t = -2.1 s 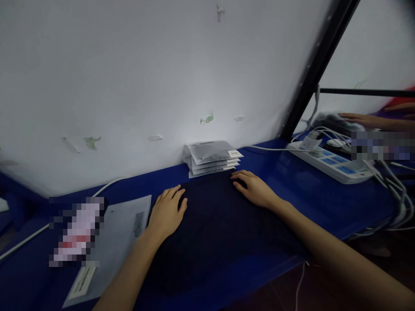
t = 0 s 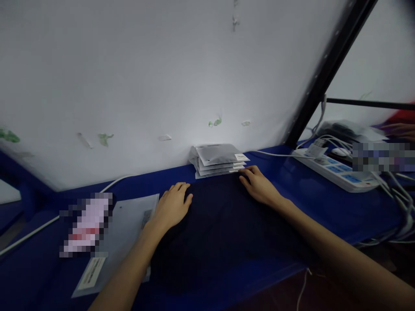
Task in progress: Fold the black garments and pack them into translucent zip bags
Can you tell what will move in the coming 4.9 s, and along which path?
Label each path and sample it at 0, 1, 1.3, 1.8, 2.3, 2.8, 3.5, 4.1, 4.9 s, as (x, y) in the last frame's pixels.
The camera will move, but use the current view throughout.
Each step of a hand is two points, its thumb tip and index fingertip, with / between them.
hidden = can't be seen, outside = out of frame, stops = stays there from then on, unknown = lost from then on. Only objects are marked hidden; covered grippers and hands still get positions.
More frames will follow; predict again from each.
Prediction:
left hand: (190, 194)/(190, 185) (194, 215)/(196, 206) (193, 220)/(197, 212) (191, 220)/(194, 212) (192, 222)/(194, 211) (194, 224)/(194, 210) (192, 222)/(193, 210) (192, 222)/(194, 209) (162, 278)/(167, 273)
right hand: (240, 177)/(237, 172) (262, 201)/(252, 192) (258, 206)/(249, 197) (258, 205)/(249, 196) (257, 204)/(249, 196) (256, 203)/(248, 194) (257, 203)/(249, 195) (257, 203)/(249, 195) (296, 253)/(285, 244)

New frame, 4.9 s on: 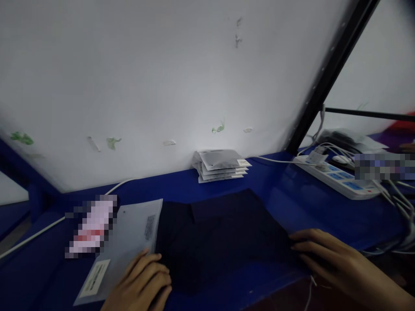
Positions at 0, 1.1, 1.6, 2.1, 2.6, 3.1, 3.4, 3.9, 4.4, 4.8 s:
dark navy garment: (224, 238) (215, 212) (215, 213) (219, 211) (216, 212) (213, 206) (209, 208) (212, 205) (218, 204) (194, 213)
left hand: (167, 280)/(171, 276) (175, 219)/(174, 205) (170, 222)/(174, 206) (190, 233)/(199, 217) (186, 234)/(197, 222) (228, 233)/(228, 223) (232, 233)/(231, 226) (231, 232)/(228, 226) (233, 235)/(230, 229) (231, 236)/(229, 231)
right hand: (300, 259)/(289, 249) (254, 190)/(257, 185) (255, 189)/(256, 187) (254, 191)/(253, 187) (254, 191)/(255, 187) (254, 189)/(253, 186) (254, 189)/(253, 186) (260, 186)/(260, 185) (259, 176)/(252, 170) (186, 187)/(186, 178)

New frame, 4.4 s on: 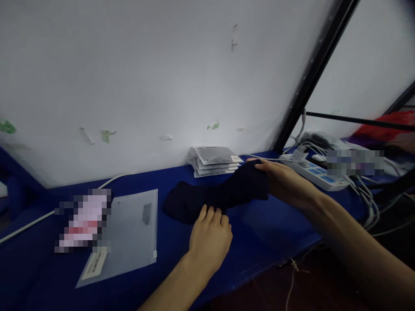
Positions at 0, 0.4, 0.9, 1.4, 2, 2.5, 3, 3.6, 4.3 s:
dark navy garment: (214, 195) (191, 204) (205, 212) (228, 204) (218, 204) (219, 206) (229, 216) (223, 223) (189, 230)
translucent zip bag: (124, 235) (124, 235) (124, 235) (124, 235) (124, 235) (134, 229) (154, 206) (166, 195) (164, 194)
left hand: (229, 224)/(226, 219) (227, 225)/(224, 221) (243, 245)/(236, 247) (231, 228)/(233, 225) (203, 206)/(206, 207) (186, 194)/(183, 196) (172, 216)/(178, 212) (175, 206)/(179, 209) (172, 197)/(175, 203)
right hand: (252, 167)/(245, 162) (184, 179)/(184, 171) (193, 196)/(185, 187) (226, 188)/(223, 185) (225, 184)/(225, 181) (223, 185)/(220, 183) (225, 190)/(216, 187) (215, 194)/(206, 191) (185, 216)/(183, 214)

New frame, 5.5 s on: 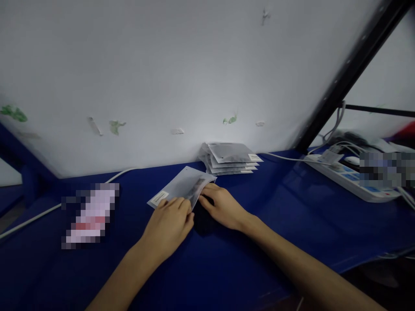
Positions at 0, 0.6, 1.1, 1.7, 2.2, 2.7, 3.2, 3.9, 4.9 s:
dark navy garment: (204, 216) (191, 204) (183, 199) (184, 199) hidden hidden hidden hidden hidden
translucent zip bag: (183, 190) (176, 186) (181, 181) (179, 190) (183, 187) (186, 189) (183, 190) (187, 215) (146, 176)
left hand: (189, 212)/(188, 219) (182, 210)/(183, 215) (161, 197)/(170, 195) (161, 199)/(167, 191) (171, 216)/(188, 197) (190, 210)/(191, 212) (188, 206)/(191, 212) (194, 214)/(187, 217) (167, 193)/(162, 185)
right hand: (199, 199)/(195, 204) (192, 207)/(182, 205) (203, 192)/(197, 191) (208, 192)/(206, 193) (214, 189)/(210, 183) (198, 211)/(188, 205) (194, 208)/(193, 205) (217, 183)/(211, 178) (218, 187)/(218, 182)

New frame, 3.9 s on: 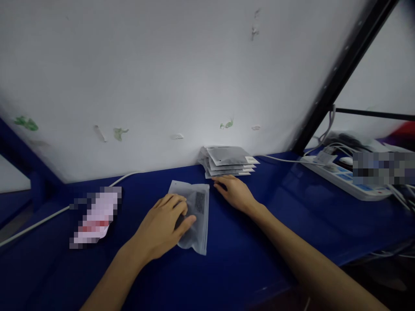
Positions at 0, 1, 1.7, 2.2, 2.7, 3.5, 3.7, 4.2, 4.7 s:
translucent zip bag: (187, 215) (147, 179) stops
translucent zip bag: (230, 155) (230, 155) (230, 155) (228, 156) (199, 170) (190, 244) (191, 245) (193, 242) (187, 235)
black garment: hidden hidden hidden hidden hidden (193, 251) (194, 254) (197, 250) (191, 237)
left hand: (193, 214)/(187, 218) (167, 196)/(163, 188) (183, 209)/(181, 201) (182, 210)/(181, 201) (179, 203)/(180, 194) (197, 216)/(195, 212) (205, 230)/(206, 205) (208, 226)/(204, 203) (201, 216)/(195, 199)
right hand: (216, 185)/(210, 180) (217, 188)/(217, 185) (234, 168)/(234, 173) (253, 168)/(256, 158) (219, 179)/(214, 175) (213, 184)/(215, 189) (212, 186)/(216, 192) (208, 193)/(211, 198) (217, 237)/(225, 247)

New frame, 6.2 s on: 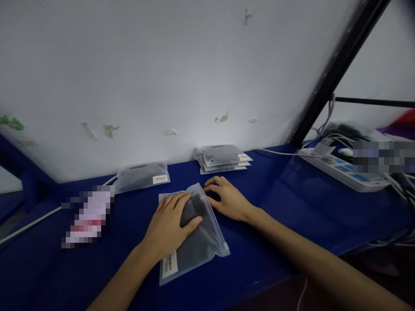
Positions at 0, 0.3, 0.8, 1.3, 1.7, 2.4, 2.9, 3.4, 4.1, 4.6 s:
translucent zip bag: (191, 233) (194, 232) (197, 230) (181, 226) (159, 228) (134, 234) (126, 232) stops
black garment: (195, 237) (200, 236) (204, 234) (226, 197) (208, 197) (218, 197) (215, 195) (223, 187) (207, 194) (209, 200)
left hand: (198, 217)/(192, 196) (201, 215)/(195, 196) (201, 213)/(192, 190) (183, 211)/(181, 193) (179, 207)/(180, 206) (183, 208)/(187, 203) (201, 233)/(204, 214) (196, 221)/(192, 216) (174, 201)/(169, 213) (169, 194)/(169, 197)
right hand: (203, 198)/(202, 194) (199, 202)/(202, 198) (203, 203)/(209, 203) (228, 179)/(231, 174) (201, 209)/(214, 204) (202, 203)/(209, 197) (204, 196)/(207, 197) (267, 162)/(269, 167) (242, 181)/(242, 183) (249, 175)/(249, 173)

